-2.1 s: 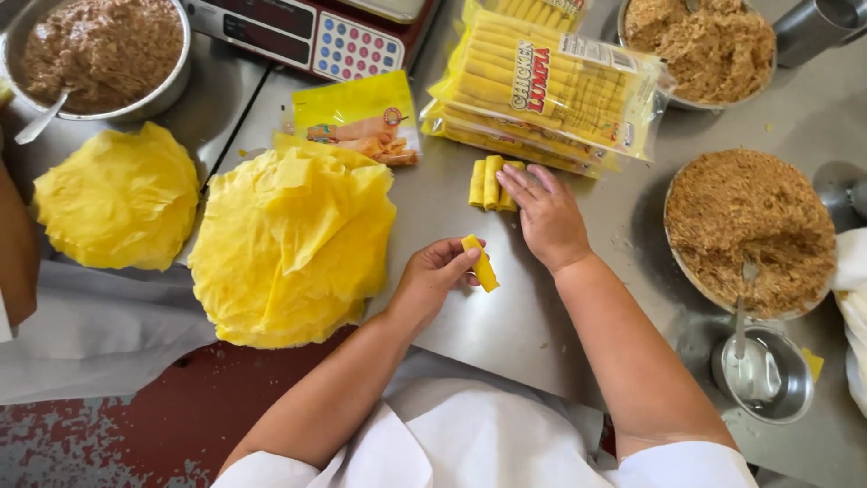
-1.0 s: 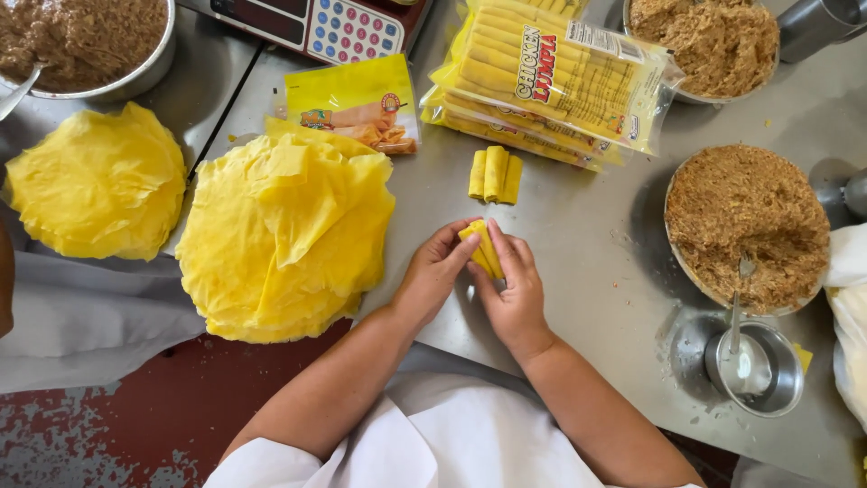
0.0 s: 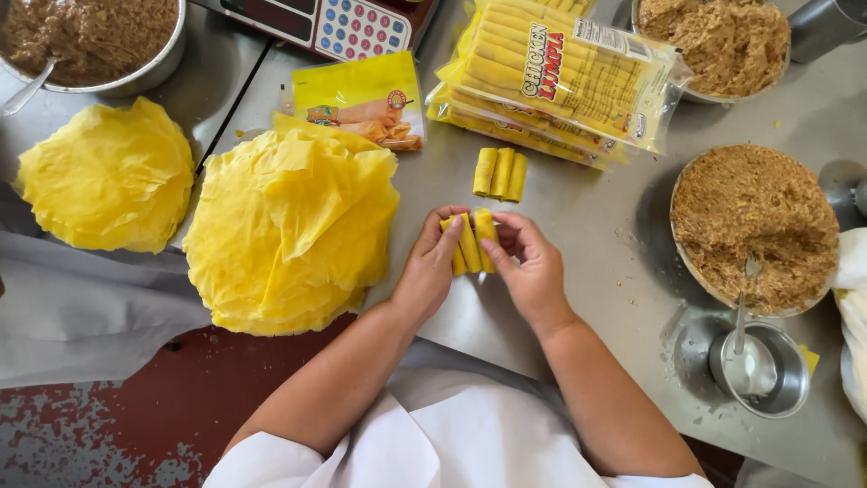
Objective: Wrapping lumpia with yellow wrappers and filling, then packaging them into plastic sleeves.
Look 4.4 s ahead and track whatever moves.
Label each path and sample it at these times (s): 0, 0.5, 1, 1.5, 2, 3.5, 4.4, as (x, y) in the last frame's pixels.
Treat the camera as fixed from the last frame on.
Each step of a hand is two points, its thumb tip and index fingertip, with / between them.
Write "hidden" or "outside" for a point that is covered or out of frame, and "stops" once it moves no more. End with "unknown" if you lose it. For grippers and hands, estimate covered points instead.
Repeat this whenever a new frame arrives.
bunch of yellow lumpia rolls: (463, 244) (473, 241) (445, 245) (443, 240) (450, 239) (465, 239) (458, 244)
left hand: (453, 218)/(464, 211) (460, 224)/(461, 206) (470, 231)/(465, 221) (471, 224)/(466, 214) (470, 226)/(462, 222) (484, 219)/(475, 218) (472, 220)/(476, 220)
right hand: (484, 240)/(497, 211) (465, 261)/(490, 213) (483, 203)/(467, 179) (500, 187)/(493, 163) (478, 226)/(467, 199) (500, 226)/(504, 193) (526, 190)/(497, 165)

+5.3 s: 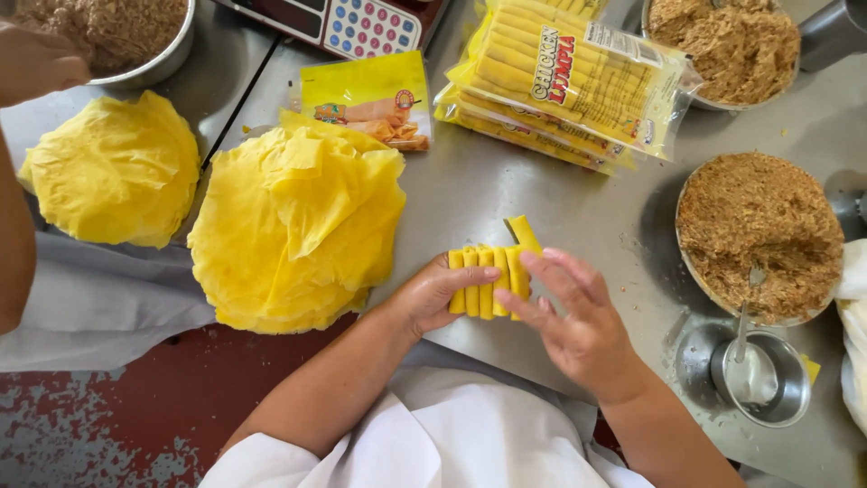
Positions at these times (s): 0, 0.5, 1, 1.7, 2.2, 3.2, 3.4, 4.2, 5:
bunch of yellow lumpia rolls: (488, 282) (493, 283) (501, 282) (498, 276) (474, 269) (501, 276) (508, 280) (612, 251) (699, 367)
single yellow lumpia roll: (523, 235) (523, 235) (523, 235) (523, 235) (523, 235) (548, 255) (541, 263) hidden hidden
plastic Chicken Lumpia sleeve: (572, 72) (572, 72) (572, 72) (572, 72) (572, 72) (572, 72) (572, 72) (572, 72) (554, 68)
left hand: (508, 266)/(511, 265) (531, 273)/(527, 267) (526, 275)/(516, 267) (511, 251)/(509, 258) (492, 231)/(494, 241) (516, 240)/(519, 247) (522, 245)/(524, 253) (641, 229)/(624, 242) (641, 86)/(663, 62)
right hand: (533, 296)/(503, 292) (558, 282)/(569, 262) (541, 288)/(546, 257) (522, 287)/(540, 253) (536, 271)/(540, 231) (553, 276)/(562, 247) (553, 284)/(550, 252) (588, 276)/(657, 234) (682, 387)/(740, 361)

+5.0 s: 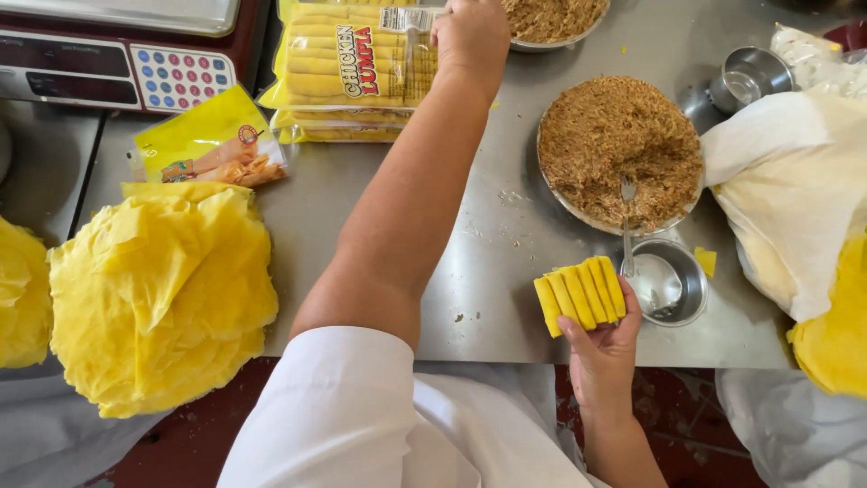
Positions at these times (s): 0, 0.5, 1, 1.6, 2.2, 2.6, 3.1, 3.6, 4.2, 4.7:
bunch of yellow lumpia rolls: (580, 296) (574, 313) (548, 317) (546, 372) (495, 312) (470, 293) (445, 276) hidden hidden hidden
plastic Chicken Lumpia sleeve: (379, 60) hidden hidden (406, 246) (415, 254) (399, 253) (405, 245) (404, 241) (412, 242) (425, 251)
right hand: (567, 321)/(615, 278) (562, 336)/(609, 293) (538, 345)/(583, 298) (540, 405)/(570, 340) (491, 360)/(519, 295) (478, 325)/(496, 276) (471, 269)/(453, 259) (456, 311)/(464, 267) (473, 328)/(470, 343) (509, 337)/(513, 302)

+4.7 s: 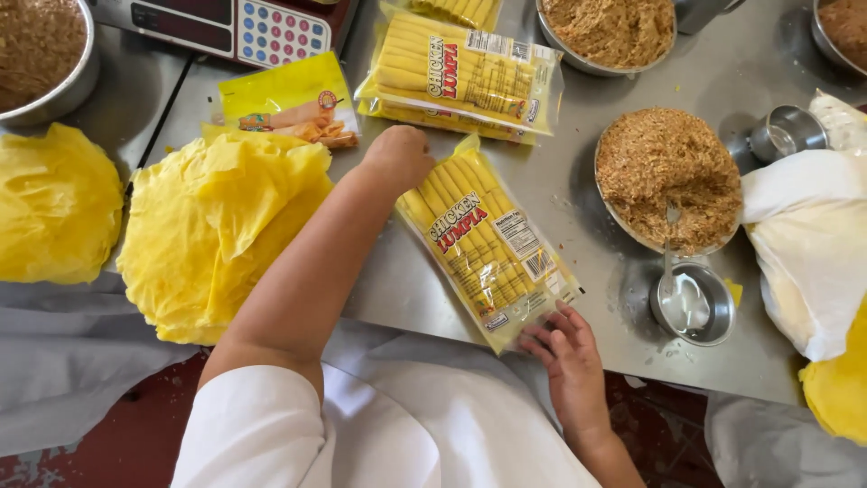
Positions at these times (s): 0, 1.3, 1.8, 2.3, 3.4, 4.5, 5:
plastic Chicken Lumpia sleeve: (481, 241) (549, 265) stops
thin yellow lumpia wrapper: hidden hidden hidden (225, 152) (481, 246) (484, 275) (481, 271)
left hand: (424, 154)/(421, 158) (517, 171)/(520, 178) (472, 208)/(473, 179) (215, 134)/(206, 125) (255, 153)/(246, 127) (441, 261)/(443, 250) (505, 310)/(485, 263)
right hand: (557, 332)/(558, 302) (579, 357)/(571, 358) (614, 389)/(604, 401) (603, 357)/(592, 369) (524, 293)/(498, 266) (527, 270)/(524, 257) (501, 271)/(481, 282)

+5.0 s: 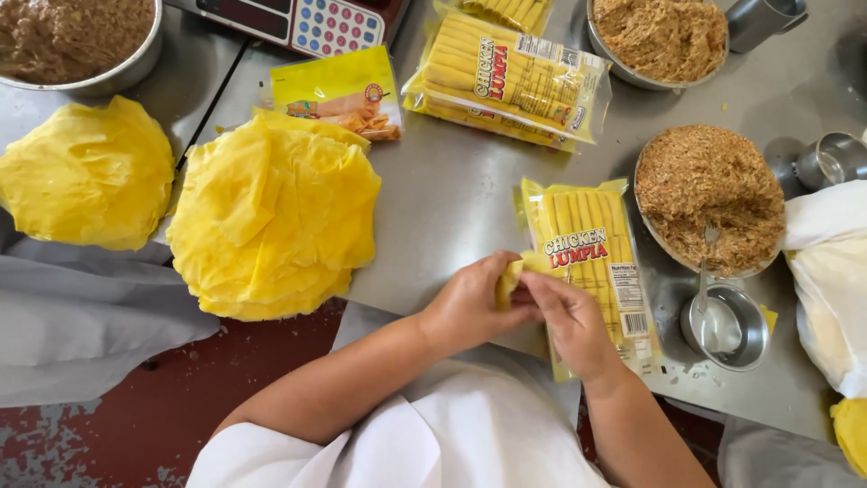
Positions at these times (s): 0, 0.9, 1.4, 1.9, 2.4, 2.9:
thin yellow lumpia wrapper: (518, 275) (488, 275) (474, 221) (459, 246) (456, 247) (450, 264)
left hand: (538, 316)/(520, 268) (515, 257)/(527, 245) (476, 237)/(480, 220) (453, 315)/(461, 270) (470, 308)/(452, 264) (422, 258)/(417, 247)
right hand: (540, 276)/(517, 286) (512, 277)/(510, 240) (518, 226)/(504, 215) (591, 281)/(583, 265) (732, 305)/(738, 307) (493, 269)/(508, 221)

